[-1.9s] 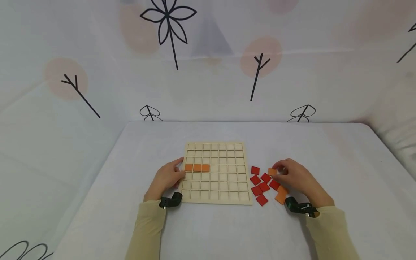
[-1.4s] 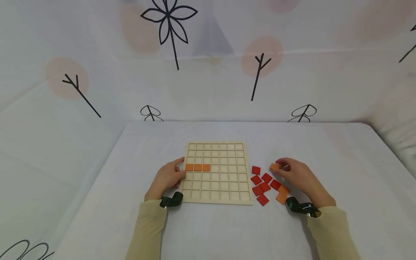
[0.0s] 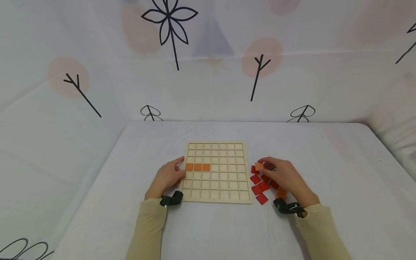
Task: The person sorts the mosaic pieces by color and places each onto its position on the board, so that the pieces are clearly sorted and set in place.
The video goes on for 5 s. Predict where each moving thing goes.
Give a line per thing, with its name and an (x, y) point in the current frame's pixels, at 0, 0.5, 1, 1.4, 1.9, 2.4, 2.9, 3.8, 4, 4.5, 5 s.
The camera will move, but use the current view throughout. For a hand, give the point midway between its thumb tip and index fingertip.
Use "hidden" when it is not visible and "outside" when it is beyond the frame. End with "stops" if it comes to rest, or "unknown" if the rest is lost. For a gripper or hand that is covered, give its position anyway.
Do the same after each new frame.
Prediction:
orange square tile: (259, 166) (246, 170) (233, 169) (225, 168) (220, 167) (218, 167) (216, 168) stops
right hand: (266, 168) (252, 172) (239, 169) (231, 169) (225, 168) (224, 168) (222, 168) (221, 169) (221, 169) (222, 167) (218, 168)

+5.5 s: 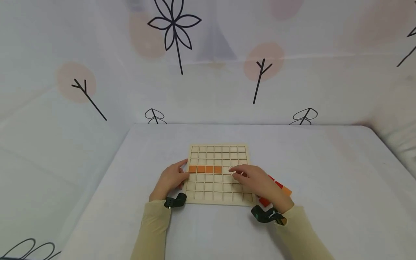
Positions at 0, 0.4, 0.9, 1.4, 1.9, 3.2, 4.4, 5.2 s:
orange square tile: (287, 191) (287, 191) (287, 191) (287, 191) (286, 191) (289, 193) (281, 186) (254, 181)
right hand: (238, 175) (259, 180) (280, 182) (290, 185) (288, 193) (295, 196) (284, 183) (260, 181)

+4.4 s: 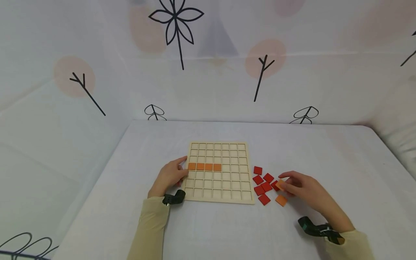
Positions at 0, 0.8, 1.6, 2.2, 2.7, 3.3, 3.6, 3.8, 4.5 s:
orange square tile: (281, 185) (254, 179) (240, 169) (232, 164) (228, 165) (227, 166) stops
right hand: (284, 182) (260, 179) (246, 169) (239, 163) (236, 165) stops

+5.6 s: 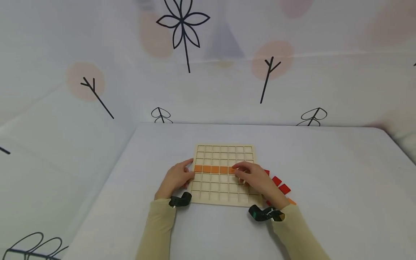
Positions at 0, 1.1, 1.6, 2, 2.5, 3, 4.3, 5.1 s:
right hand: (240, 172) (259, 162) (277, 176) (284, 186) (290, 192) (293, 196) (296, 203) (296, 200)

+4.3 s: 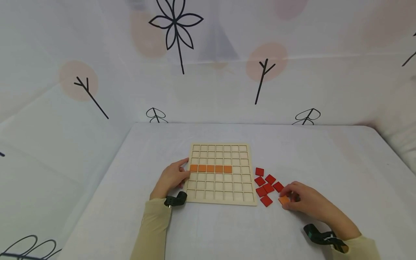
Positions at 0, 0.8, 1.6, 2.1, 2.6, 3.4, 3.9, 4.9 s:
orange square tile: (284, 200) (285, 199) (283, 191) (276, 184) (263, 177) (250, 168) (241, 165) (238, 168)
left hand: (193, 167) (193, 167) (193, 167) (194, 167) (194, 167) (193, 168) (192, 175) (190, 178)
right hand: (288, 202) (289, 199) (286, 189) (279, 183) (269, 176) (255, 168) (248, 165) (244, 169)

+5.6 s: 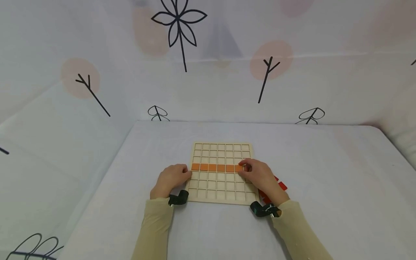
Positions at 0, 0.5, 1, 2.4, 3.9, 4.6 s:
right hand: (246, 171) (246, 170) (248, 166) (271, 173) (286, 190) (286, 191)

